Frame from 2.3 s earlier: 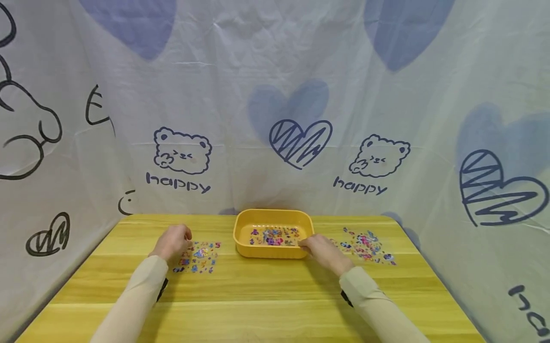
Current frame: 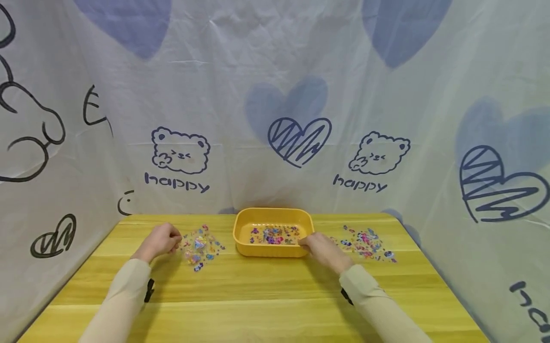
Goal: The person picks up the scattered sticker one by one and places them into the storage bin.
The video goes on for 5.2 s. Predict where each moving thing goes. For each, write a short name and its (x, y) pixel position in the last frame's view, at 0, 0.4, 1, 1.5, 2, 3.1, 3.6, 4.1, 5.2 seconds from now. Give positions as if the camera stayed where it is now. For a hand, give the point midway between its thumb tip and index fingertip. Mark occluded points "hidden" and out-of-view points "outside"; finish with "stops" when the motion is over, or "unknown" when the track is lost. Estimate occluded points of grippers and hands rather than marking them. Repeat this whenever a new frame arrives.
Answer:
clear sticker sheet with blue cartoon figures: (202, 247) (202, 237) (205, 220) (220, 207) (244, 210) (270, 235) stops
left hand: (185, 237) (185, 228) (187, 217) (202, 209) (228, 213) (248, 233) (251, 233) (241, 231) (246, 242)
right hand: (298, 244) (297, 244) (297, 244) (297, 244) (297, 244) (297, 244) (297, 244) (297, 243) (332, 240)

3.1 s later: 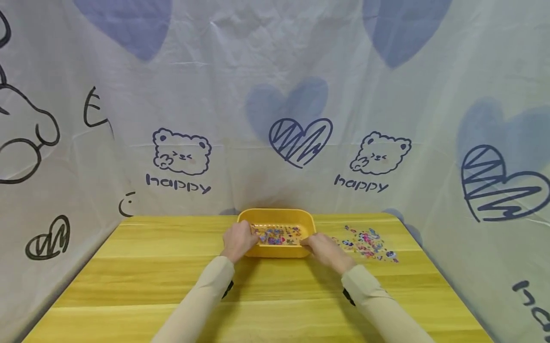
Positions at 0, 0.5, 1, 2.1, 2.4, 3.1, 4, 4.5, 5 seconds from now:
clear sticker sheet with dark blue figures: (346, 245) (346, 245) (346, 245) (346, 245) (346, 245) (346, 245) (342, 256) stops
right hand: (299, 244) (299, 245) (299, 244) (334, 241) (339, 252) (347, 260) (349, 250) stops

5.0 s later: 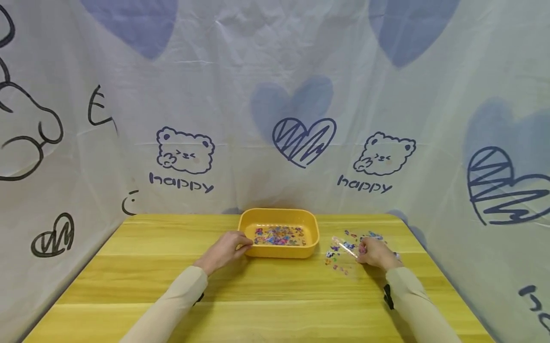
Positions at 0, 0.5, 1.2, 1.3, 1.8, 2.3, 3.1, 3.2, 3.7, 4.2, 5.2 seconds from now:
clear sticker sheet with dark blue figures: (344, 256) (344, 256) (344, 257) (343, 255) (345, 227) (338, 220) (299, 222) (294, 222) (290, 222) (283, 223) (267, 233)
right hand: (353, 252) (355, 248) (357, 245) (357, 241) (362, 224) (355, 220) (315, 221) (312, 221) (306, 222) (296, 229) (277, 236)

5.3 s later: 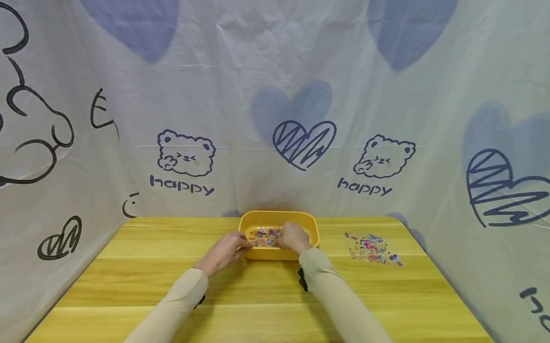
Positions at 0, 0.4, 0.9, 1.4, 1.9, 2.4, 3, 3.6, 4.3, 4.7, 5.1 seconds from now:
right hand: (278, 239) (282, 238) (288, 236) (292, 235) (303, 229) (323, 231) (360, 248) (384, 256) (385, 256) (385, 255) (377, 253)

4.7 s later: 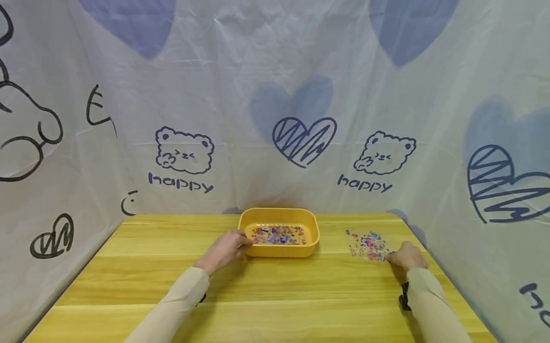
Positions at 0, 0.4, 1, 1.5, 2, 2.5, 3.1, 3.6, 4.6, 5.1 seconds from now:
clear sticker sheet with pink cartoon figures: (367, 244) (366, 244) (367, 243) (368, 243) (368, 244) (369, 243) (368, 243) (367, 240) (353, 232) (347, 227)
right hand: (384, 252) (377, 250) (372, 249) (373, 249) (374, 248) (374, 248) (374, 249) (375, 239) (366, 227) (360, 222)

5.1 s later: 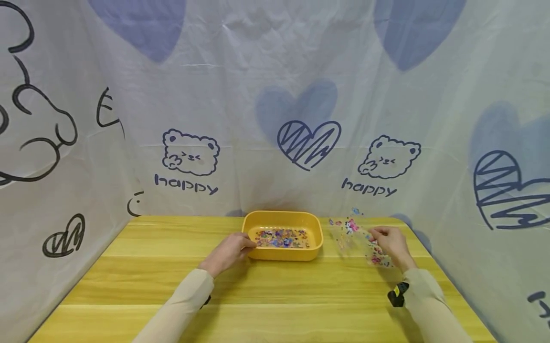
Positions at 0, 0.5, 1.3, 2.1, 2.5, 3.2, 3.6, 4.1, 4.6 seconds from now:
clear sticker sheet with pink cartoon figures: (351, 231) (344, 223) (323, 220) (292, 229) (278, 231) (270, 236) stops
right hand: (364, 226) (361, 222) (338, 225) (305, 230) (291, 230) (278, 234) (281, 237) (284, 241) (290, 239)

